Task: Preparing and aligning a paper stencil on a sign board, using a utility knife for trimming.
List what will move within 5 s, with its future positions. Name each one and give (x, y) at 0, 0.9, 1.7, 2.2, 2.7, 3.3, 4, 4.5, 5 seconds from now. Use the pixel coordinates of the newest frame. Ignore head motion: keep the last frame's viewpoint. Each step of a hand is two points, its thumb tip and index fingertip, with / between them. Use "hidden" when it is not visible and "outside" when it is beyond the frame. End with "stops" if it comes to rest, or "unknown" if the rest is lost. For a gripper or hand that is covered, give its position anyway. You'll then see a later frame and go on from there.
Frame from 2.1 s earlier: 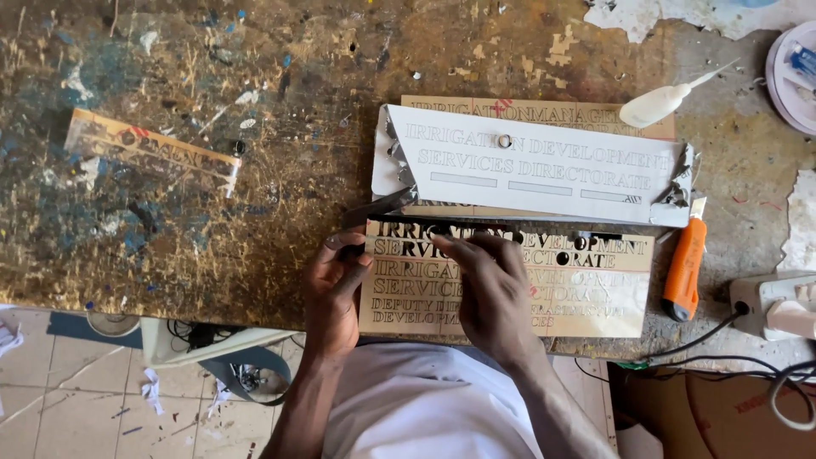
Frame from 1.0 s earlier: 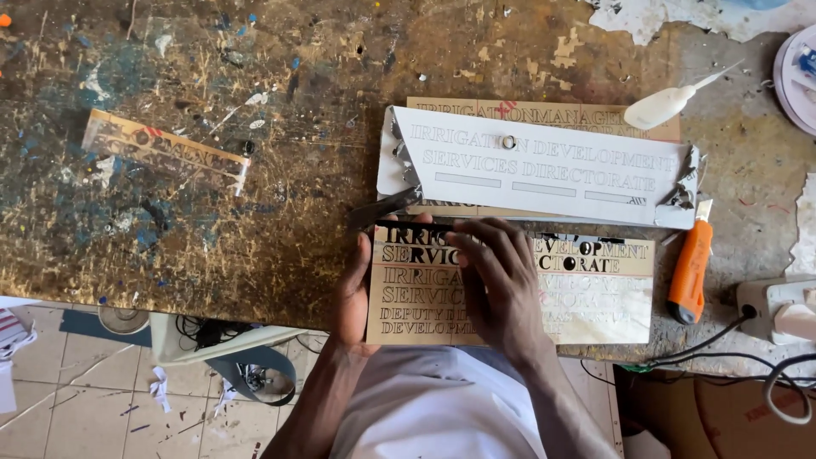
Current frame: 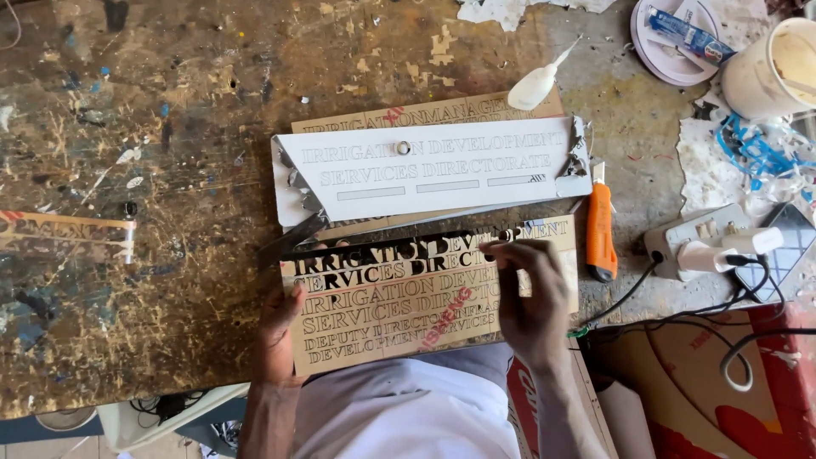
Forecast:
brown lettered stencil sheet with black edge: (431, 296) (433, 296) (416, 279) (426, 242) (414, 210) (388, 182) (380, 174) (402, 263) (393, 273)
left hand: (299, 293)/(302, 309) (303, 287)/(313, 287) (251, 277)/(276, 263) (245, 231)/(269, 247) (235, 201)/(249, 186) (190, 230)/(225, 208) (186, 254)/(214, 229) (216, 241)/(265, 201) (218, 259)/(251, 233)
right hand: (501, 259)/(492, 250) (491, 263)/(475, 245) (589, 268)/(579, 235) (609, 247)/(596, 219) (598, 224)/(579, 198) (575, 199)/(553, 174) (564, 189)/(541, 160) (587, 228)/(574, 192) (569, 219)/(558, 199)

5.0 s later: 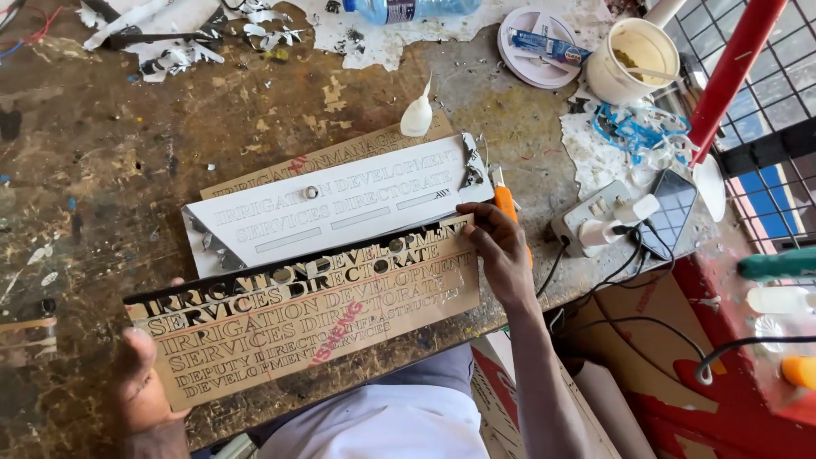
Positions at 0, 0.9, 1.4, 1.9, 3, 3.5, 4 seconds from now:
brown lettered stencil sheet with black edge: (314, 311) (302, 327) (302, 327) (307, 330) (309, 342) stops
left hand: (133, 338)/(168, 304) (131, 338)/(161, 365) (128, 340)/(172, 294) (125, 346)/(176, 298) (141, 349)/(182, 311) (142, 355)/(188, 314) (157, 384)/(150, 358)
right hand: (467, 226)/(457, 210) (460, 252)/(442, 240) (459, 258)/(439, 241) (457, 250)/(444, 243) (450, 264)/(435, 251) (453, 270)/(439, 255) (462, 259)/(449, 242)

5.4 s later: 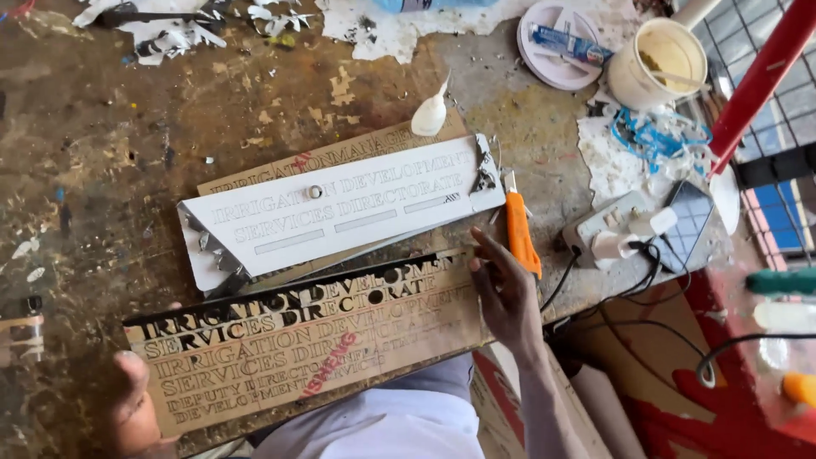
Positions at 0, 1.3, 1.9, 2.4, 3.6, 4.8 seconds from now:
brown lettered stencil sheet with black edge: (314, 344) (323, 363) stops
left hand: outside/(135, 445) (140, 378)/(195, 328) (140, 376)/(197, 323) (172, 370)/(191, 324) (179, 358)/(186, 375) (172, 357)/(185, 343)
right hand: (475, 265)/(475, 232) (479, 288)/(464, 276) (473, 286)/(465, 279) (465, 289)/(456, 274) (474, 301)/(453, 281) (474, 303)/(456, 284)

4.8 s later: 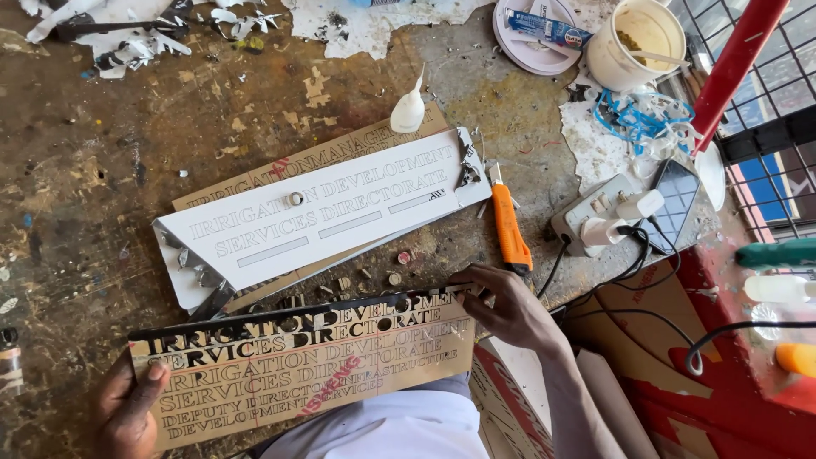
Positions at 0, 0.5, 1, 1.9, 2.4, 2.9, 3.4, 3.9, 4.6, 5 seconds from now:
left hand: (157, 371)/(171, 356) (161, 368)/(177, 361) (160, 365)/(177, 354) (167, 367)/(175, 387) (169, 364)/(180, 378) (170, 365)/(175, 387) (171, 364)/(173, 389) (162, 367)/(169, 386) (161, 368)/(160, 395) (161, 367)/(165, 387)
right hand: (463, 300)/(445, 282) (464, 300)/(444, 285) (465, 297)/(448, 283) (457, 303)/(449, 281) (454, 303)/(446, 282) (449, 307)/(447, 284) (446, 308)/(435, 285) (445, 302)/(427, 279) (430, 291)/(424, 275) (422, 292)/(408, 276)

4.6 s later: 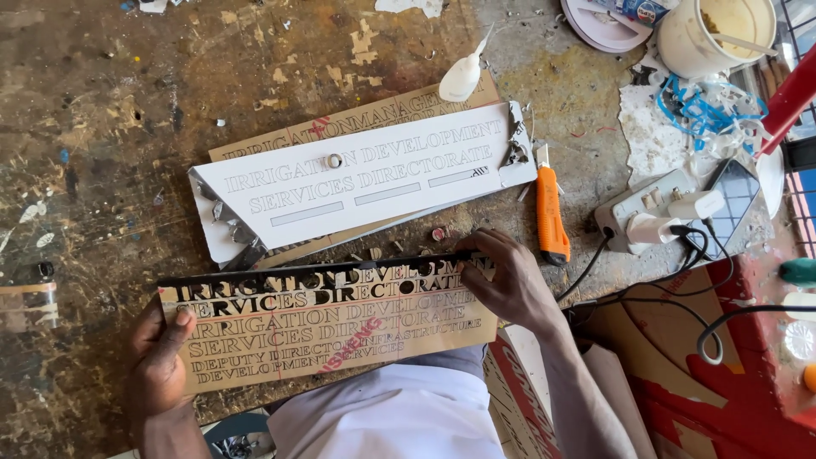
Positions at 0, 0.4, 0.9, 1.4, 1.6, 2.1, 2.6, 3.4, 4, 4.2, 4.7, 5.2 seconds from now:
left hand: (185, 316)/(182, 343) (185, 315)/(188, 336) (187, 316)/(180, 345) (187, 316)/(189, 337) (187, 315)/(192, 333) (187, 315)/(189, 337) (187, 312)/(192, 329) (192, 312)/(198, 328) (192, 313)/(203, 320) (192, 313)/(203, 322) (193, 312)/(182, 340) (194, 311)/(187, 337)
right hand: (461, 270)/(456, 253) (454, 270)/(440, 252) (447, 267)/(442, 252) (467, 264)/(449, 243) (462, 263)/(450, 248) (460, 267)/(457, 257) (415, 277)/(400, 243) (403, 281)/(396, 263) (416, 281)/(390, 257) (415, 279)/(391, 256) (407, 277)/(384, 258) (396, 275)/(387, 268)

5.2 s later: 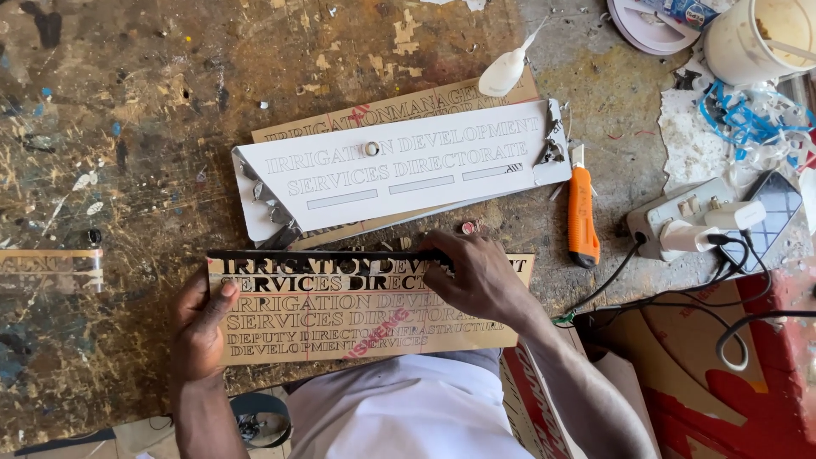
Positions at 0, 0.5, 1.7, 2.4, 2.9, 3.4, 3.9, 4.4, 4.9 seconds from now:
brown lettered stencil sheet with black edge: (370, 309) (370, 309) (371, 308) (375, 310) (368, 302) (355, 294) (357, 181) (339, 124) (341, 156)
orange utility knife: (581, 210) (581, 210) (581, 210) (581, 210) (581, 210) (581, 210) (581, 210) (581, 210) (587, 226)
left hand: (231, 286)/(224, 311) (230, 287)/(221, 313) (231, 288)/(240, 285) (232, 285)/(228, 306) (190, 287)/(213, 291) (125, 284)/(206, 253) (315, 286)/(372, 239) (332, 200)/(344, 216) (331, 200)/(333, 178)
right hand: (427, 266)/(418, 258) (425, 267)/(422, 260) (440, 273)/(420, 267) (454, 277)/(451, 270) (530, 267)/(526, 223) (518, 240)/(512, 236) (542, 234)/(547, 212) (572, 234)/(581, 219) (579, 236)/(615, 206)

